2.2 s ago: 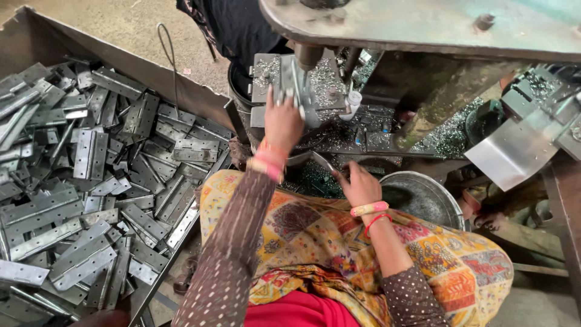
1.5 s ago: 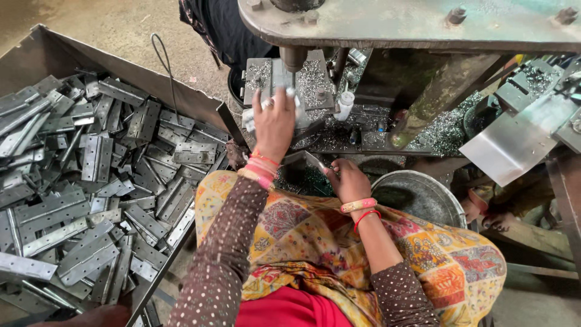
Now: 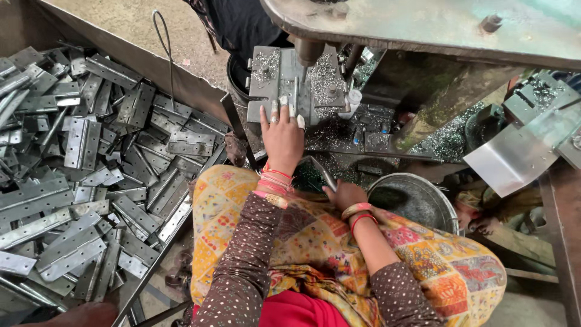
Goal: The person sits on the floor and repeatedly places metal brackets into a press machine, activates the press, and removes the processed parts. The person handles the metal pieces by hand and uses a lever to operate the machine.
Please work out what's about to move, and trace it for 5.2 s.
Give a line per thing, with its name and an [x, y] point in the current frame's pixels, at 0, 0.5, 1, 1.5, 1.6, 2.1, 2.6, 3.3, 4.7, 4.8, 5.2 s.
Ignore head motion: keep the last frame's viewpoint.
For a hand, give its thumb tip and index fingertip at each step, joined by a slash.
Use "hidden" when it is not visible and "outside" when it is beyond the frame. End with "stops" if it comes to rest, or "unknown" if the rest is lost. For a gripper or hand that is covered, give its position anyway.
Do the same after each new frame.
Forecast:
bent metal press lever: [317, 166] [322, 161] [321, 162] [323, 168] [322, 166] [321, 166] [323, 158] [328, 160] [326, 160] [325, 162] [322, 164]
steel hinge with holes: [294, 100] [295, 95] [294, 80] [297, 76] [296, 73] [296, 68] stops
steel hinge with holes: hidden hidden hidden hidden hidden hidden hidden hidden hidden [191, 148] [222, 94]
left hand: [297, 124]/[292, 120] [299, 114]/[294, 114] [294, 114]/[291, 109] [298, 108]/[295, 103] [299, 110]/[297, 105] [296, 94]/[290, 92] [298, 94]/[292, 90] [219, 110]/[220, 97] [186, 139]/[192, 137] [187, 148]/[191, 147] [216, 115]/[217, 104]
right hand: [323, 186]/[338, 188] [330, 184]/[345, 182] [328, 186]/[339, 184] [330, 189]/[342, 186] [330, 191]/[340, 188] [329, 188]/[341, 188] [331, 182]/[345, 182] [338, 185]/[351, 181] [335, 186]/[347, 184] [333, 187]/[348, 185] [330, 189]/[344, 187]

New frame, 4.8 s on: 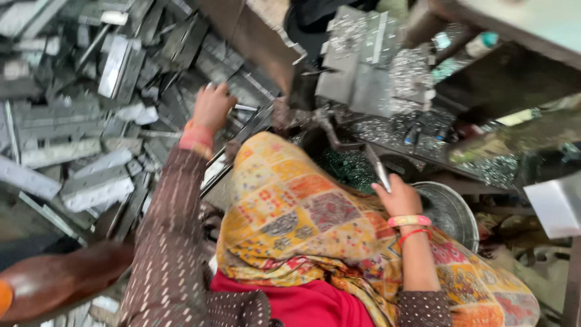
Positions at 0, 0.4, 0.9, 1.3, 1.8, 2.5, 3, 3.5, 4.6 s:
bent metal press lever: [371, 156] [369, 157] [368, 156] [369, 156] [364, 155] [369, 154] [364, 166] [362, 165] [373, 159]
steel hinge with holes: [234, 105] [306, 58] [363, 94] [368, 96] [372, 85] [374, 82] [377, 74] [379, 64] [378, 72]
left hand: [230, 105]/[234, 104] [291, 81]/[296, 68] [373, 125]/[353, 107] [373, 129]/[356, 122] [368, 112]/[363, 103] [373, 112]/[363, 105] [372, 105]/[364, 99] [373, 92]/[366, 91] [373, 101]/[366, 97]
right hand: [374, 185]/[389, 186] [370, 185]/[383, 186] [368, 185]/[383, 184] [372, 183]/[389, 184] [369, 185]/[383, 186] [373, 183]/[386, 186] [364, 192]/[370, 196] [366, 190]/[376, 191] [389, 178]/[400, 176]

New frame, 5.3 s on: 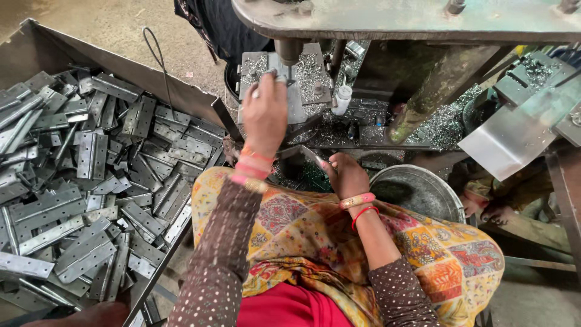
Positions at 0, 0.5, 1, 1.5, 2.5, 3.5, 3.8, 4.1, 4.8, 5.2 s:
bent metal press lever: [310, 155] [309, 155] [311, 158] [316, 164] [314, 161] [317, 159] [323, 163] [317, 153] stops
steel hinge with holes: [275, 84] [273, 107] [281, 105] [277, 97] [279, 88] [278, 60] stops
left hand: [282, 94]/[279, 86] [286, 135]/[273, 107] [290, 124]/[281, 123] [282, 124]/[275, 117] [284, 117]/[281, 116] [282, 91]/[280, 95] [286, 97]/[283, 101] [209, 123]/[206, 111] [195, 139]/[201, 132] [189, 141]/[199, 133]
right hand: [323, 162]/[334, 160] [320, 165]/[333, 161] [319, 177]/[336, 173] [327, 185]/[338, 183] [322, 185]/[337, 182] [324, 179]/[336, 178] [329, 182]/[340, 182] [331, 177]/[347, 173] stops

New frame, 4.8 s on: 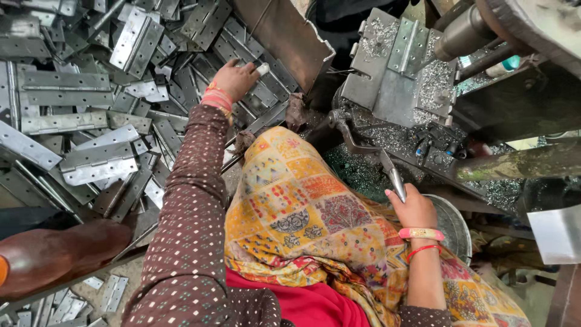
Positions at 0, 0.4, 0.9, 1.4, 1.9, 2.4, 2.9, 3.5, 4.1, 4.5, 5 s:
bent metal press lever: [386, 162] [384, 161] [379, 165] [377, 162] [375, 164] [365, 168] [372, 166] [377, 159] [377, 164] [365, 174] [383, 167]
steel hinge with holes: [409, 47] [409, 47] [409, 47] [409, 47] [409, 47] [410, 44] [410, 32] hidden hidden hidden hidden
steel hinge with holes: hidden hidden [244, 86] [399, 100] [394, 100] [396, 93] [396, 79] [400, 71] [402, 68] [409, 59] [397, 100]
left hand: [249, 79]/[258, 74] [240, 78]/[254, 74] [240, 95]/[247, 93] [392, 124]/[384, 114] [389, 123]/[377, 116] [385, 121]/[381, 113] [387, 102]/[381, 95] [392, 100]/[382, 96] [386, 100]/[379, 101] [390, 90]/[381, 91] [381, 136]/[379, 130]
right hand: [388, 191]/[403, 197] [385, 193]/[400, 197] [380, 194]/[392, 198] [377, 190]/[389, 191] [375, 193]/[388, 196] [367, 195]/[375, 198] [371, 194]/[377, 196] [379, 190]/[391, 195] [378, 192]/[386, 197] [364, 199]/[374, 205] [388, 183]/[398, 185]

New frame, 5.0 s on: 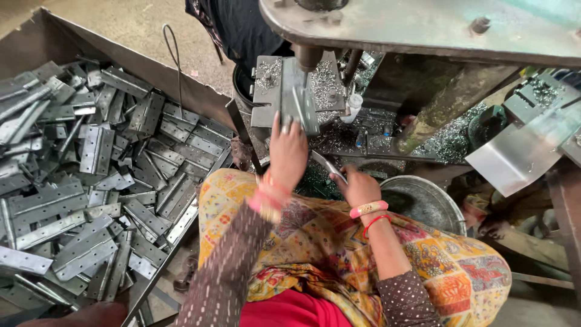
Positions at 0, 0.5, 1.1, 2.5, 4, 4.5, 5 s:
bent metal press lever: [323, 163] [321, 161] [321, 162] [325, 170] [333, 163] [333, 170] [329, 155]
steel hinge with holes: [299, 106] [296, 90] [297, 111] [296, 90] [306, 72] [297, 66] [299, 68]
left hand: [301, 138]/[299, 135] [296, 105]/[290, 95] [305, 131]/[290, 127] [297, 116]/[292, 110] [304, 101]/[302, 105] [300, 102]/[300, 102] [171, 191]/[159, 192]
right hand: [331, 174]/[345, 173] [330, 174]/[342, 175] [327, 181]/[344, 179] [332, 191]/[344, 189] [337, 185]/[352, 184] [340, 189]/[353, 185] [339, 178]/[357, 174]

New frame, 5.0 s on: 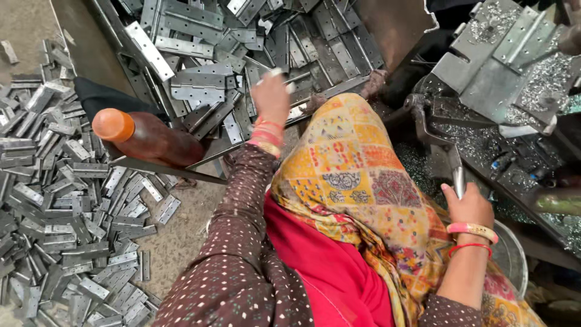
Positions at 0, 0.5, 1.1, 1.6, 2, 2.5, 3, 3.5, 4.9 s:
bent metal press lever: [454, 157] [452, 155] [451, 167] [444, 163] [442, 163] [438, 165] [446, 161] [437, 164] [434, 170]
steel hinge with holes: hidden [289, 79] [359, 49] [488, 89] [484, 105] [502, 82] [497, 84] [510, 65] [528, 46]
left hand: [289, 83]/[279, 76] [286, 92]/[285, 90] [342, 69]/[351, 59] [476, 105]/[480, 75] [484, 139]/[461, 112] [482, 107]/[479, 95] [480, 108]/[469, 98] [482, 97]/[480, 83] [497, 76]/[487, 72]
right hand: [445, 185]/[465, 195] [443, 183]/[460, 192] [440, 190]/[453, 197] [432, 190]/[446, 198] [431, 189]/[445, 197] [429, 191]/[438, 196] [439, 189]/[450, 196] [430, 189]/[440, 194] [425, 193]/[434, 201]

